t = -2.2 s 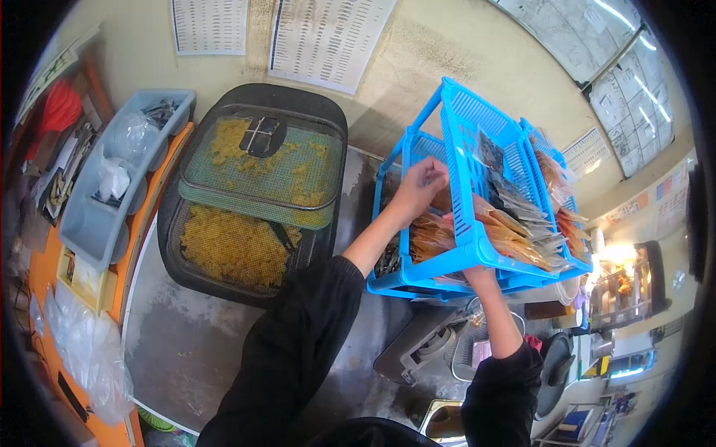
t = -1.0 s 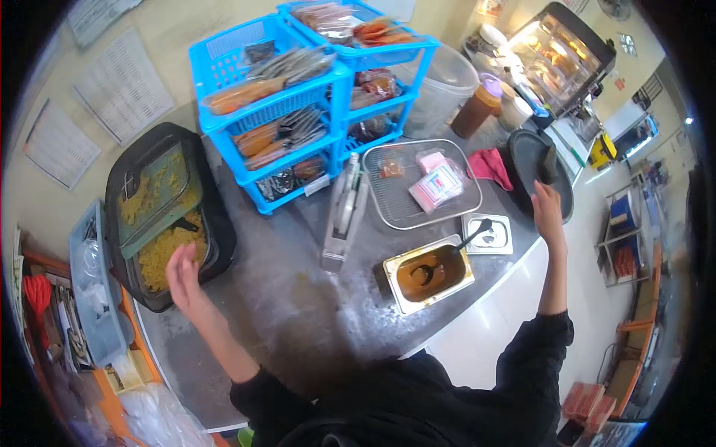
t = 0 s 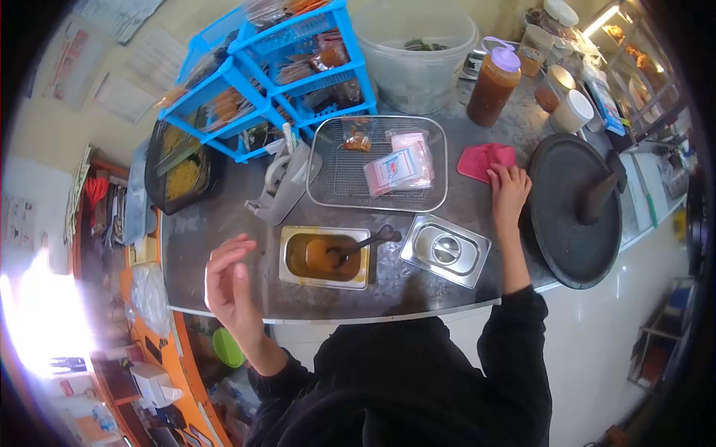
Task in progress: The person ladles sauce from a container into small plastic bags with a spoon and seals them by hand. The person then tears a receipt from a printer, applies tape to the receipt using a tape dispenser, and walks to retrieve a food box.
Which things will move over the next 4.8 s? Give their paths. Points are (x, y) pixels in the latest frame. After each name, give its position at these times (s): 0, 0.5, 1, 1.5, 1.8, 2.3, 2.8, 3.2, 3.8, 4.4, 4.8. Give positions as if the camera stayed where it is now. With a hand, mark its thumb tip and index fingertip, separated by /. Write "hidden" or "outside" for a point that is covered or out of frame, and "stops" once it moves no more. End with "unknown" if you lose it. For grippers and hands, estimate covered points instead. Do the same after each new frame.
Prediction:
labelled pack of zip bags: (396, 171) (396, 171) (393, 170) (406, 173) (389, 166) (377, 164) (378, 160) (377, 157) (384, 147) (373, 146) (366, 143)
bunch of clear zip bags: hidden hidden hidden hidden hidden hidden (404, 152) (413, 150) (397, 138) (389, 139) (426, 109)
left hand: (242, 266)/(243, 251) (202, 295)/(203, 284) (245, 256)/(243, 244) (402, 199)/(411, 150) (398, 183)/(405, 142) (388, 185)/(392, 141) (379, 177)/(380, 132) (379, 176)/(376, 129) (394, 163)/(376, 118) (375, 167)/(360, 122) (358, 168)/(343, 128)
right hand: (494, 174)/(495, 169) (438, 175)/(448, 181) (415, 163)/(418, 161) (411, 174)/(415, 169) (409, 171)/(418, 165) (395, 170)/(401, 167) (405, 152)/(410, 154) (423, 138)/(429, 142) (399, 124)/(401, 120) (388, 132)/(392, 130) (438, 87)/(438, 85)

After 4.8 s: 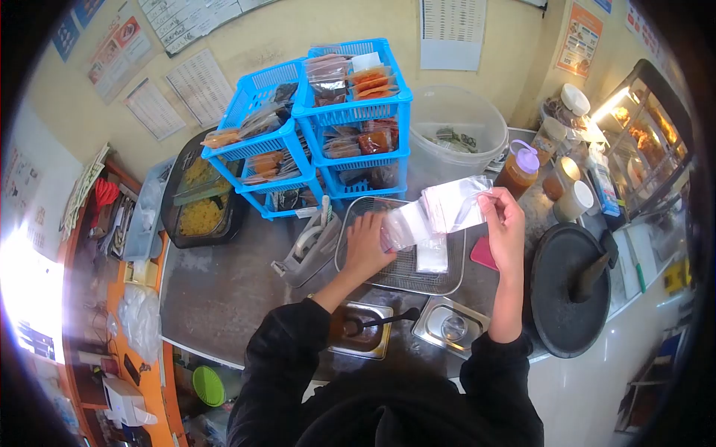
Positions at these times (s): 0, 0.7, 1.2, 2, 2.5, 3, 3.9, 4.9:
labelled pack of zip bags: (399, 229) (374, 250) stops
bunch of clear zip bags: (456, 205) (426, 242) (422, 247) stops
small clear zip bag: hidden hidden (365, 323) (321, 375) (287, 355) (296, 355) (304, 348) (294, 349)
left hand: (391, 252)/(384, 214) (406, 254)/(401, 226) (360, 352)/(361, 347) (319, 397)/(306, 398) (291, 376)/(288, 374) (295, 375)/(286, 375) (294, 355)/(300, 353) (290, 364)/(293, 372)
right hand: (482, 199)/(480, 196) (443, 235)/(435, 239) (399, 319)/(412, 299) (323, 393)/(324, 396) (294, 378)/(291, 374) (315, 361)/(311, 360) (314, 364)/(299, 357) (307, 352)/(320, 348)

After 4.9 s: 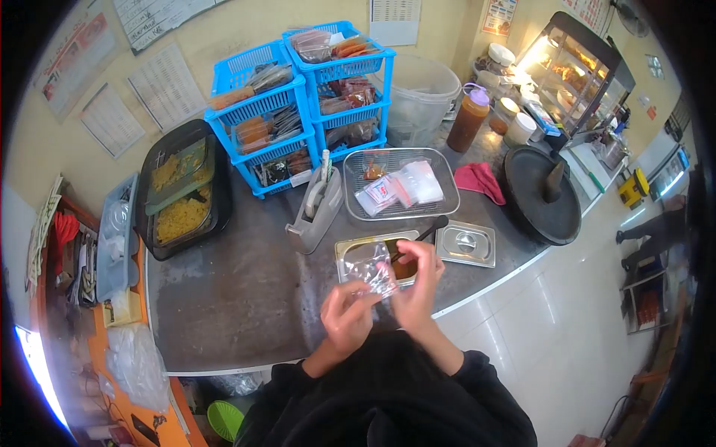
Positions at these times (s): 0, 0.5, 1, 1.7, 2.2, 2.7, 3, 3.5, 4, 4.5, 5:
small clear zip bag: (369, 268) (384, 318) (325, 291) (359, 276) (327, 282) (351, 263) (366, 260) (370, 256) (366, 259) (374, 278) outside
black ladle: (423, 237) (423, 237) (423, 237) (434, 260) (421, 258) (421, 246) (420, 242) (415, 268) (424, 244) (407, 226) (407, 226)
left hand: (364, 295)/(377, 295) (396, 329)/(394, 304) (341, 294)/(331, 280) (375, 280)/(369, 262) (342, 283)/(334, 271) (356, 276)/(343, 250) (369, 274)/(358, 246) (379, 271)/(366, 245) (376, 271)/(358, 251) (390, 283)/(352, 277) outside
right hand: (385, 264)/(402, 245) (386, 307)/(376, 269) (437, 243)/(449, 233) (463, 251)/(455, 251) (455, 246)/(446, 248) (463, 234)/(454, 236) (466, 231)/(457, 232) (433, 276)/(434, 269) (448, 230)/(443, 231) (382, 296)/(394, 258) outside

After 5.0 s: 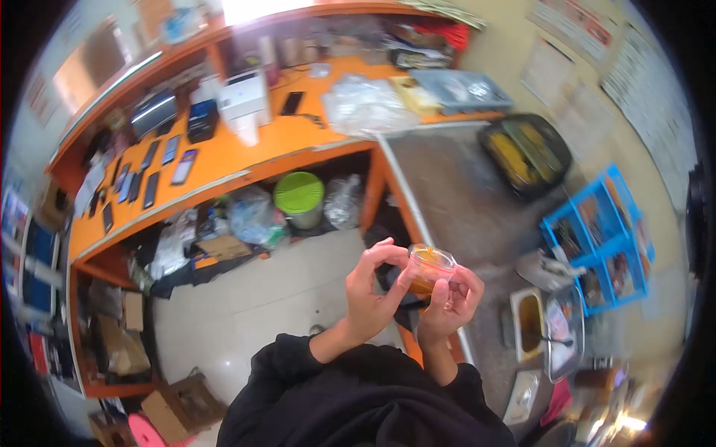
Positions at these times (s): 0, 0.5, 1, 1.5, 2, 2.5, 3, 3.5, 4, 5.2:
small clear zip bag: (428, 272) (162, 216) (112, 180) (61, 209) (54, 208) (68, 189) (70, 188) (68, 187) (72, 187) (102, 215)
left hand: (412, 270)/(400, 249) (157, 214)/(151, 208) (106, 195)/(107, 192) (62, 208)/(58, 202) (60, 209)/(61, 206) (64, 195)/(65, 194) (66, 193)/(67, 192) (66, 190)/(68, 189) (72, 189)/(72, 188) (100, 211)/(102, 209)
right hand: (434, 282)/(456, 268) (172, 211)/(176, 206) (119, 170)/(116, 170) (64, 200)/(63, 198) (51, 195)/(52, 192) (80, 165)/(82, 166) (117, 183)/(119, 175) (68, 182)/(68, 181) (72, 187)/(72, 183) (104, 218)/(107, 214)

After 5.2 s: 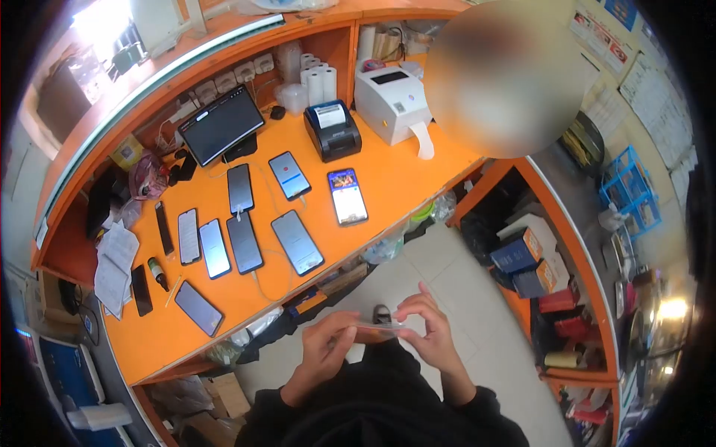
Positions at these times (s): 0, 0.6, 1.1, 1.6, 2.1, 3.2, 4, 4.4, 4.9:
small clear zip bag: (376, 332) (454, 236) (336, 160) (263, 171) (262, 165) (266, 173) (539, 194) (587, 218) (596, 186)
printed paper receipt: (330, 115) (330, 115) (330, 115) (328, 111) (330, 111) (315, 212) (580, 147) (630, 205) (631, 194)
left hand: (351, 329)/(355, 322) (446, 234)/(446, 232) (319, 156)/(322, 154) (244, 167)/(250, 173) (243, 162)/(249, 167) (245, 163)/(251, 170) (540, 182)/(540, 177) (588, 207)/(588, 203) (596, 180)/(596, 177)
right hand: (391, 333)/(396, 322) (464, 224)/(462, 222) (367, 147)/(366, 141) (340, 120)/(345, 111) (339, 121)/(346, 114) (324, 211)/(326, 210) (584, 150)/(584, 141) (633, 208)/(631, 202) (633, 198)/(634, 195)

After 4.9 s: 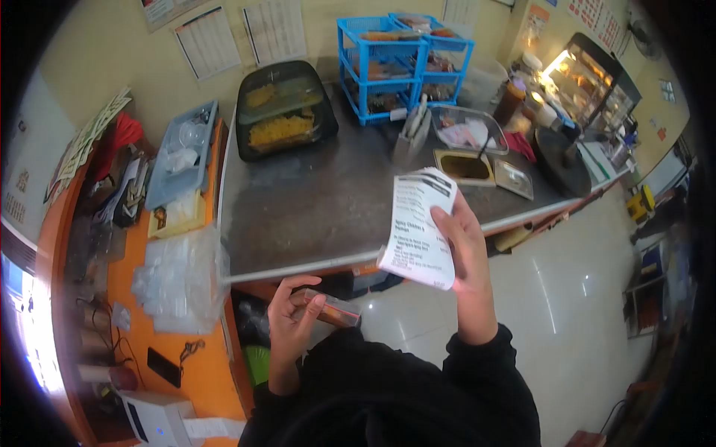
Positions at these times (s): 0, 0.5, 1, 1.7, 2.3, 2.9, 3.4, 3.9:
small clear zip bag: (333, 311) (330, 105) hidden hidden hidden hidden hidden hidden
black ladle: (481, 151) (481, 151) (481, 151) (481, 151) (481, 151) (481, 151) (525, 121) (549, 104)
steel sauce container: (464, 169) (464, 169) (464, 169) (464, 169) (464, 169) (469, 169) (555, 124) (534, 104)
steel lid: (514, 179) (514, 179) (514, 179) (511, 174) (492, 152) (469, 159) (556, 118) (534, 99)
printed paper receipt: (421, 228) (479, 162) (523, 126) (517, 178) (507, 151) (519, 173) (579, 139) (551, 114)
left hand: (323, 297)/(316, 282) (318, 86)/(315, 87) (322, 59)/(326, 60) (338, 58)/(337, 60) (424, 163)/(426, 167) (450, 172)/(442, 168) (542, 117)/(535, 115) (524, 99)/(513, 99)
right hand: (436, 213)/(428, 182) (500, 179)/(495, 165) (538, 133)/(538, 135) (516, 178)/(517, 174) (500, 157)/(499, 154) (497, 171)/(498, 175) (568, 136)/(565, 135) (542, 107)/(539, 110)

